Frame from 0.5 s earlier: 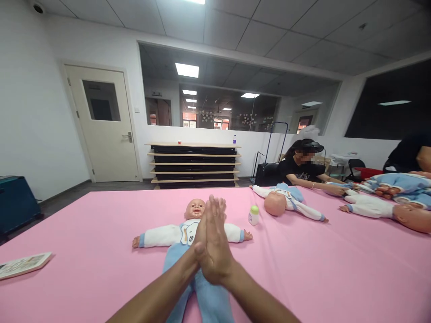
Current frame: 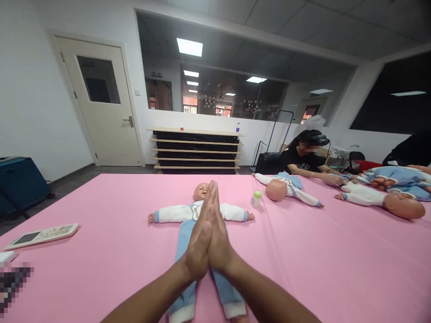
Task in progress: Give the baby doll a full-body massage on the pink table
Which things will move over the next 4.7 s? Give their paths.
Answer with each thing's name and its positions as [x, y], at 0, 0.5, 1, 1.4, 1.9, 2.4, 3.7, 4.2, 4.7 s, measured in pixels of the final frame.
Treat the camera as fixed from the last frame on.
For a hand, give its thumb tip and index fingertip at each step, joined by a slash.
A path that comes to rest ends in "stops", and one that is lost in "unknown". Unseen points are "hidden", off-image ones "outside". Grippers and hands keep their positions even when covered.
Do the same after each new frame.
left hand: [205, 215]/[212, 190] [196, 214]/[204, 191] [203, 208]/[203, 199] [211, 217]/[213, 207] [213, 220]/[218, 210] [205, 213]/[210, 206] [208, 222]/[208, 205] [207, 217]/[211, 208] [201, 213]/[202, 205]
right hand: [211, 219]/[219, 191] [189, 254]/[201, 209] [202, 218]/[194, 211] [200, 222]/[197, 208] [202, 221]/[206, 205] [201, 221]/[209, 205] [200, 221]/[200, 204] [209, 216]/[211, 205] [209, 217]/[208, 207]

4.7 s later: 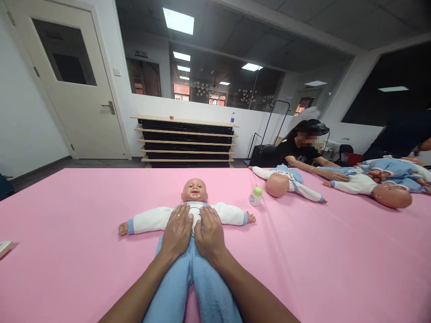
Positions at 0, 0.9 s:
right hand: [200, 222]/[199, 209] [190, 225]/[190, 206]

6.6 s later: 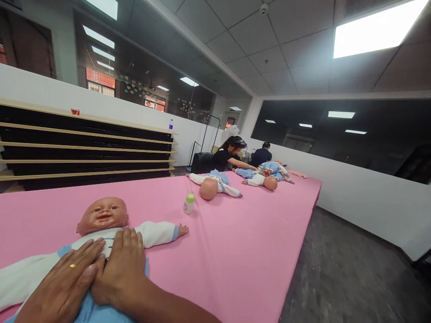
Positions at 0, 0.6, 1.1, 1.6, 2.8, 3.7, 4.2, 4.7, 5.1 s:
baby doll in blue and white elephant romper: [96, 280] [93, 282] [96, 280] [88, 283] [94, 282] [85, 286] [87, 286] [91, 284] [86, 287]
right hand: [99, 258]/[122, 229] [83, 275]/[91, 253] [79, 275]/[87, 245] [99, 258]/[116, 231] [94, 263]/[103, 235] [97, 268]/[89, 252] [86, 269]/[88, 247] [108, 256]/[124, 233] [96, 263]/[104, 240]

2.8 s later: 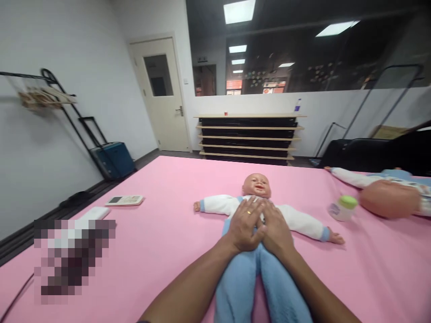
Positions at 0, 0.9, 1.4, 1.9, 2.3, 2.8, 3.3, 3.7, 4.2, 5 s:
left hand: [265, 230]/[266, 206] [254, 211]/[252, 200] [251, 211]/[247, 195] [262, 221]/[264, 208] [255, 211]/[256, 201] [247, 208]/[249, 195] [264, 224]/[266, 206] [257, 213]/[259, 202] [248, 208]/[243, 195] [262, 217]/[262, 206]
right hand: [255, 216]/[257, 200] [260, 221]/[255, 208] [252, 218]/[250, 203] [261, 217]/[268, 205] [258, 217]/[261, 204] [252, 218]/[250, 204] [262, 213]/[267, 206] [258, 220]/[257, 203] [252, 218]/[249, 204] [262, 215]/[268, 206]

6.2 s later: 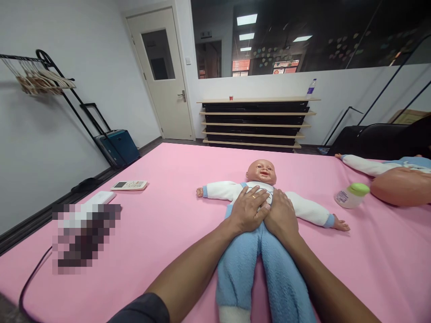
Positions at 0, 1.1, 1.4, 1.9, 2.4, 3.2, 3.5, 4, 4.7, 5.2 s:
baby doll in blue and white elephant romper: [259, 216] [257, 218] [256, 217] [259, 217] [257, 214] [248, 212] [252, 216] [255, 215] [247, 211] [249, 210]
left hand: [268, 207]/[272, 196] [244, 196]/[233, 186] [239, 193]/[227, 185] [231, 192]/[224, 183] [224, 190]/[222, 190] unknown
right hand: [266, 202]/[273, 189] [277, 203]/[285, 195] [286, 207]/[296, 200] [299, 210]/[306, 201] [286, 210]/[288, 202] [290, 214]/[286, 213] [289, 214]/[286, 212] [289, 213]/[285, 213] [292, 214]/[287, 213] [307, 200]/[299, 202]

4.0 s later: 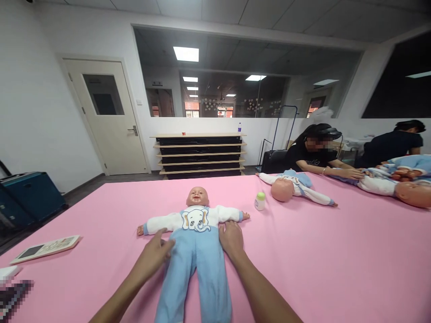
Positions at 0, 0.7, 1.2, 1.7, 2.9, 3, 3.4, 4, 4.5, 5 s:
left hand: [174, 241]/[170, 229] [171, 212]/[152, 212] [165, 212]/[153, 212] [168, 210]/[156, 208] [182, 212]/[178, 201] [174, 211]/[166, 205] [162, 213]/[154, 218] [188, 216]/[194, 205] [167, 211]/[164, 213] [170, 210]/[166, 209]
right hand: [223, 225]/[223, 226] [225, 225]/[223, 225] [234, 211]/[230, 214] [222, 203]/[225, 205] [212, 216]/[211, 205] [220, 212]/[223, 206] [231, 211]/[231, 214] [211, 220]/[201, 208] [226, 209]/[229, 209] [224, 207]/[228, 205]

